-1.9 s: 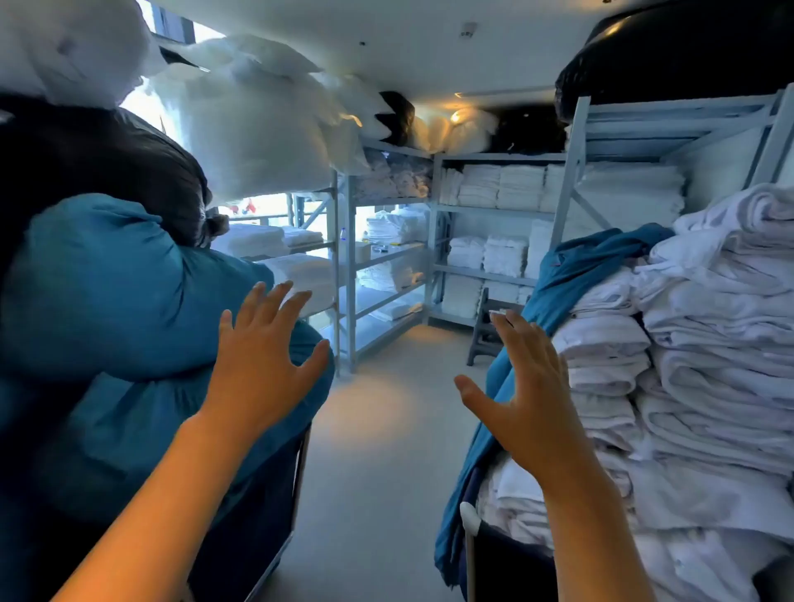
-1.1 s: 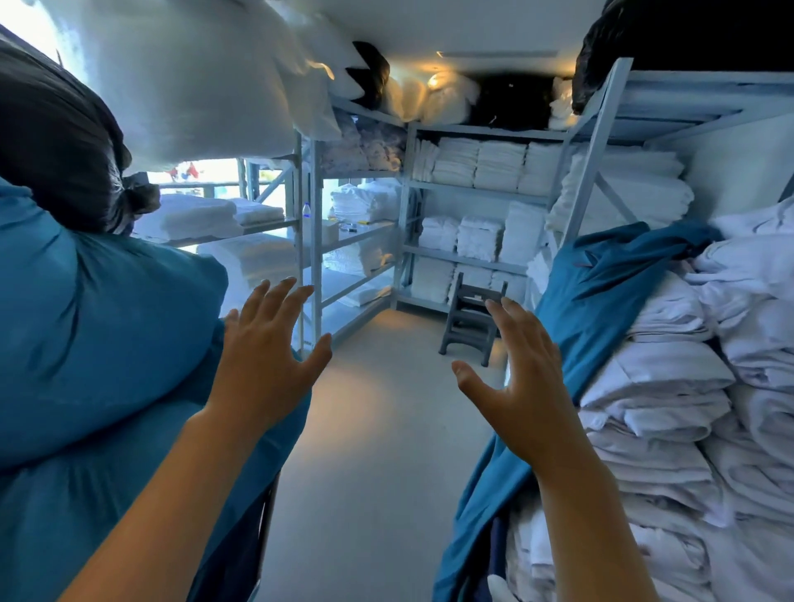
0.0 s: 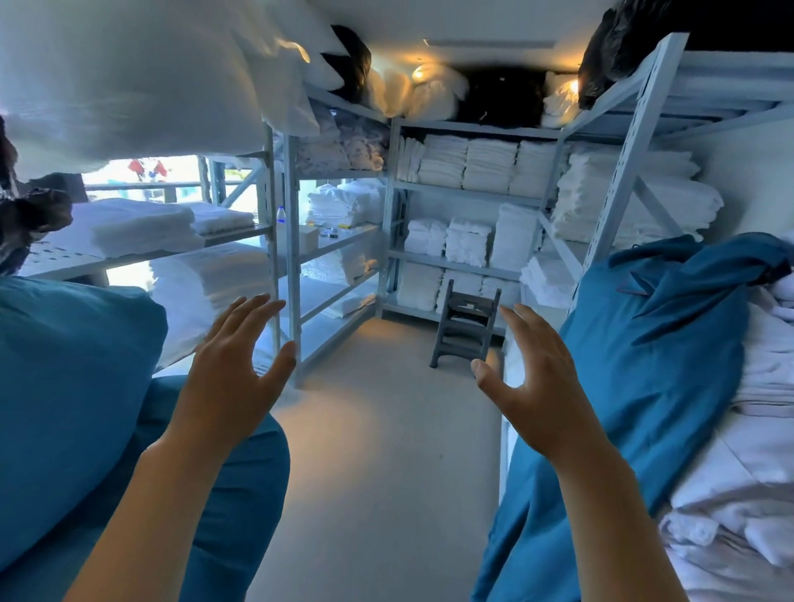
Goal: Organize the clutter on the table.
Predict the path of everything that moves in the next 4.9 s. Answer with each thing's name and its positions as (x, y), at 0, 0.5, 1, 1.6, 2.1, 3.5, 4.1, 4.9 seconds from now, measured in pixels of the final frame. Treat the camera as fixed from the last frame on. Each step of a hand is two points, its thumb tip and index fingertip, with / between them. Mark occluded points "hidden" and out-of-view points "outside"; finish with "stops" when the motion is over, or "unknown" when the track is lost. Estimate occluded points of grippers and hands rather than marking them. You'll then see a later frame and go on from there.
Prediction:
left hand: (293, 339)/(283, 304) (385, 303)/(381, 278) (403, 281)/(396, 263) (363, 245)/(360, 232) (349, 243)/(346, 233) (418, 222)/(414, 217) (380, 216)/(378, 211) (367, 204)/(361, 200)
right hand: (480, 360)/(501, 305) (509, 311)/(523, 279) (488, 298)/(498, 274) (424, 256)/(438, 239) (405, 248)/(415, 233) (450, 228)/(457, 219) (413, 217)/(419, 210) (395, 208)/(397, 199)

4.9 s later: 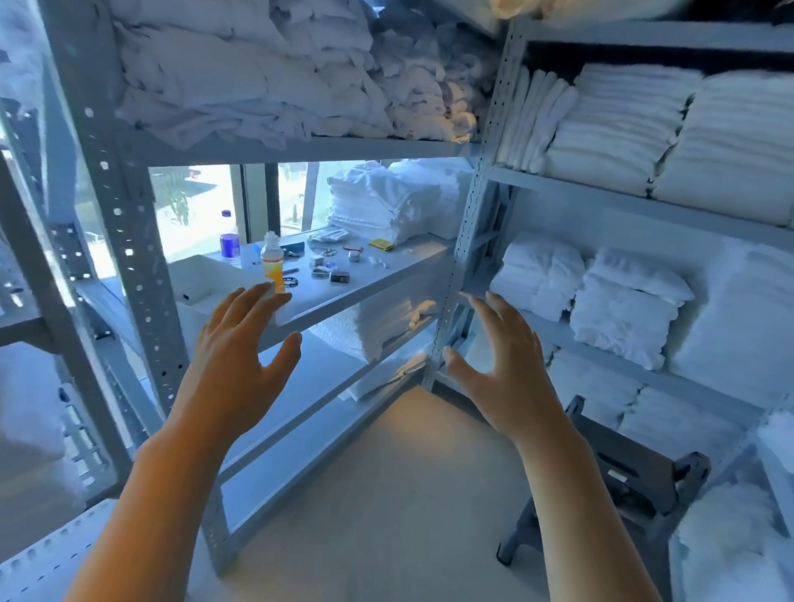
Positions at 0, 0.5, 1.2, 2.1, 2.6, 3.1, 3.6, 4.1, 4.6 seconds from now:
left hand: (296, 332)/(289, 295) (394, 280)/(388, 253) (362, 229)/(361, 214) (409, 217)/(402, 206) (390, 224)/(385, 211) (360, 215)/(354, 205) (340, 223)/(329, 219) (343, 241)/(330, 233) (342, 248)/(320, 249)
right hand: (449, 347)/(472, 295) (503, 297)/(517, 262) (432, 240)/(450, 219) (461, 219)/(466, 204) (436, 220)/(437, 207) (398, 208)/(397, 197) (377, 209)/(373, 200) (378, 223)/(371, 215) (371, 243)/(365, 238)

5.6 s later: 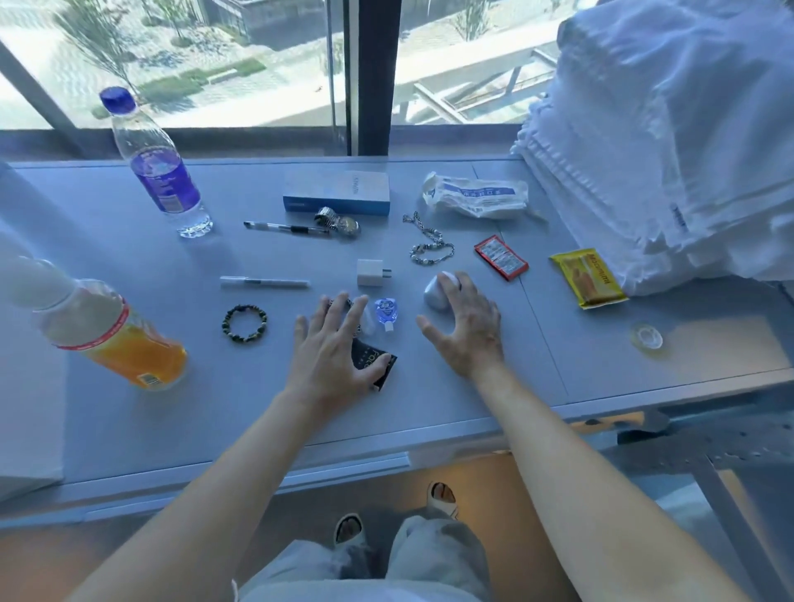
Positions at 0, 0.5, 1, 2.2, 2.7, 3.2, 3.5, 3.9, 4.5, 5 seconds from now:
long blue and white carton: (336, 192) (336, 192) (336, 192) (336, 192) (327, 192) (331, 217) (335, 246) (345, 258) stops
metal wristwatch: (336, 222) (336, 222) (336, 222) (336, 222) (333, 232) (330, 242) (337, 278) (341, 292) stops
black gel pen: (287, 228) (287, 228) (287, 228) (287, 228) (287, 228) (274, 243) (267, 252) (264, 252) (271, 261) (279, 302)
white translucent pen: (264, 282) (264, 282) (264, 282) (309, 324) (303, 323) (304, 323) (304, 324) (315, 325) stops
white earbuds case: (439, 292) (388, 327) (392, 367) stops
left hand: (387, 355)/(361, 297) (371, 386)/(343, 327) (297, 316)/(270, 270) (325, 350)/(303, 316) (323, 351)/(300, 318) (324, 350)/(292, 310) (323, 351)/(293, 310) (311, 332)/(284, 292) (259, 277)/(271, 261) (267, 302)/(271, 298)
right hand: (420, 319)/(439, 280) (371, 363)/(383, 313) (349, 298)/(361, 251) (336, 276)/(340, 236) (314, 225)/(324, 184) (324, 266)/(320, 220) (329, 299)/(323, 252) (342, 302)/(342, 258) (398, 312)/(403, 272) (352, 320)/(353, 276)

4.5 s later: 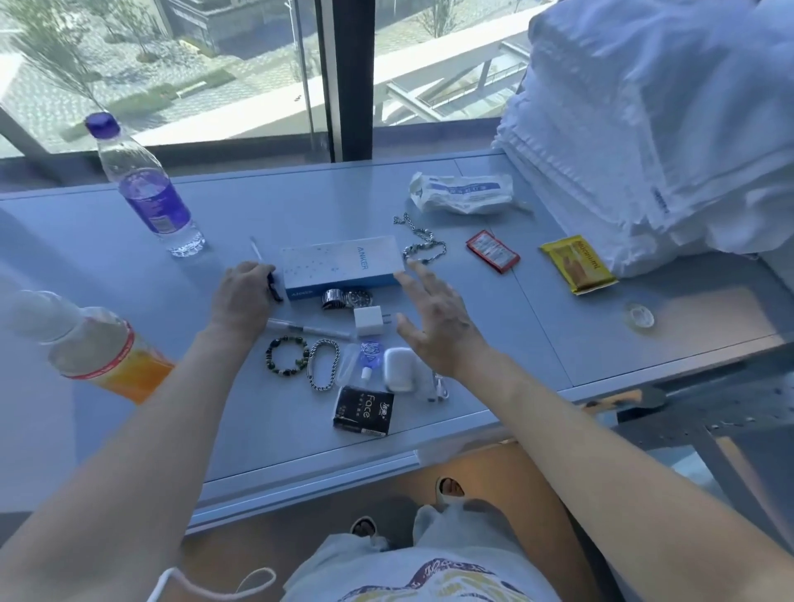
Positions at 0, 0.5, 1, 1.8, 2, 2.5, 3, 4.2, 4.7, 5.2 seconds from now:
black gel pen: (267, 273) (278, 314) (333, 327) (309, 326) stops
silver chain: (422, 242) (422, 242) (422, 242) (422, 242) (422, 238) (423, 227) (442, 249) (479, 325) (516, 315) (516, 315)
white packet with blue stripe: (463, 194) (463, 194) (463, 194) (464, 193) (462, 195) (457, 194) (470, 208) (464, 261) (459, 243) (459, 243)
small red packet: (493, 251) (493, 251) (493, 251) (493, 251) (493, 251) (493, 251) (501, 266) (492, 339) (477, 348) (477, 348)
yellow snack packet: (578, 264) (578, 264) (578, 264) (578, 264) (578, 264) (578, 264) (578, 264) (578, 264) (578, 264) (538, 277)
left hand: (257, 290)/(267, 273) (267, 314)/(271, 310) (323, 316)/(327, 313) (442, 251)/(424, 219) (461, 252)/(442, 224) (463, 265)/(442, 242) (470, 294)/(447, 263) (460, 362)/(447, 331) (477, 343)/(462, 306) (514, 326)/(502, 290)
right hand: (398, 314)/(400, 273) (355, 325)/(352, 282) (384, 309)/(381, 270) (474, 228)/(475, 192) (479, 225)/(476, 188) (471, 224)/(466, 187) (480, 243)/(476, 212) (464, 290)/(466, 261) (511, 260)/(518, 233) (540, 297)/(542, 269)

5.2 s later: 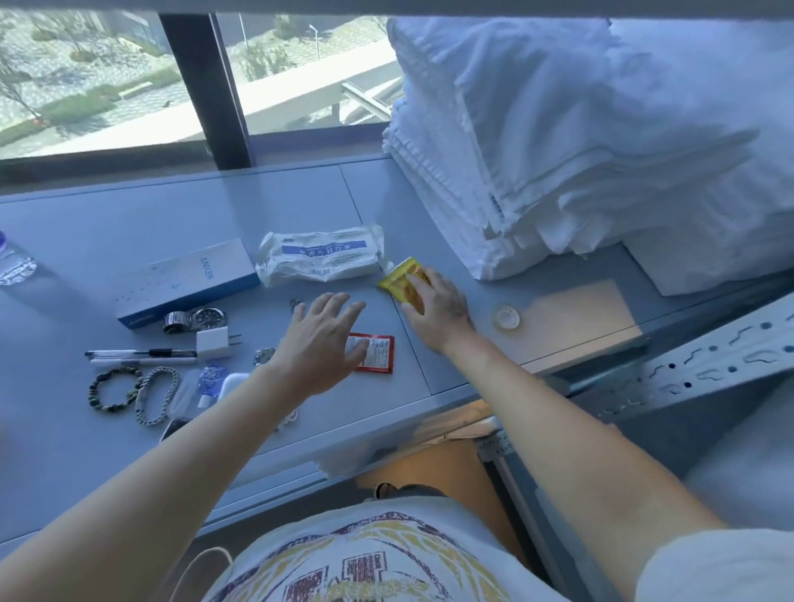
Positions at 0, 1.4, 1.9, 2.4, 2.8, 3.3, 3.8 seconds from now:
water bottle with purple label: (10, 261) (10, 261) (10, 261) (10, 261) (10, 261) (10, 261) outside
yellow snack packet: (406, 284) (315, 313) stops
small clear tape roll: (506, 319) (459, 319) (365, 306) (350, 311) stops
left hand: (366, 339)/(359, 301) (387, 366)/(381, 335) (341, 367)/(337, 323) (157, 369)/(130, 328) (14, 454)/outside outside outside
right hand: (406, 305)/(412, 276) (445, 351)/(456, 317) (364, 342)/(357, 305) (235, 325)/(221, 283) (68, 315)/(50, 270) outside outside

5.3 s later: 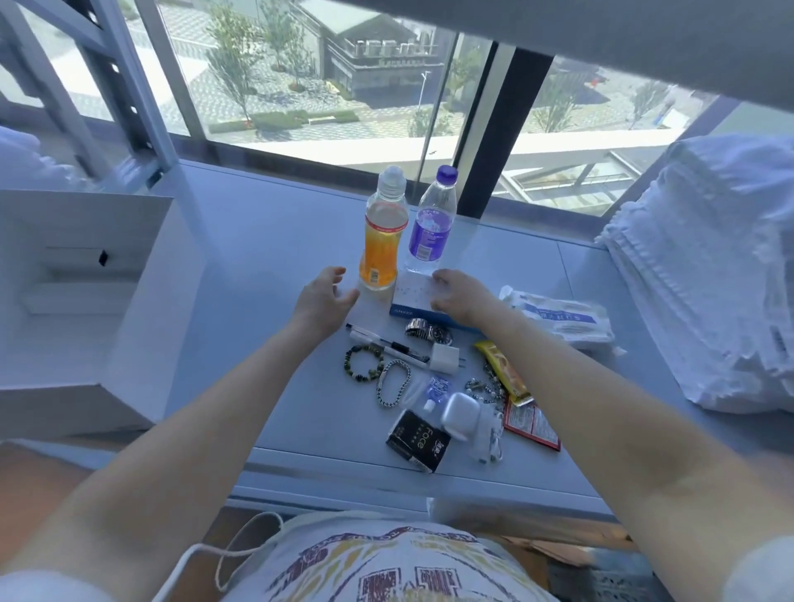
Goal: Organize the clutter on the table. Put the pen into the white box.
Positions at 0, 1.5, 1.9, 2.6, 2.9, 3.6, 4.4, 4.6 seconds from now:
open white box: (87, 304) (94, 307) (180, 298) (212, 302) (224, 301) (203, 308) stops
left hand: (356, 291)/(341, 272) (112, 392)/(110, 375) (210, 387)/(204, 370) (255, 404)/(246, 383) (236, 402)/(233, 371) (221, 396)/(244, 376) (326, 367)/(339, 351) (326, 366)/(340, 349)
right hand: (434, 304)/(436, 278) (133, 394)/(119, 377) (239, 383)/(217, 370) (283, 406)/(260, 380) (278, 400)/(258, 380) (307, 396)/(319, 350) (404, 347)/(405, 345) (404, 352)/(406, 346)

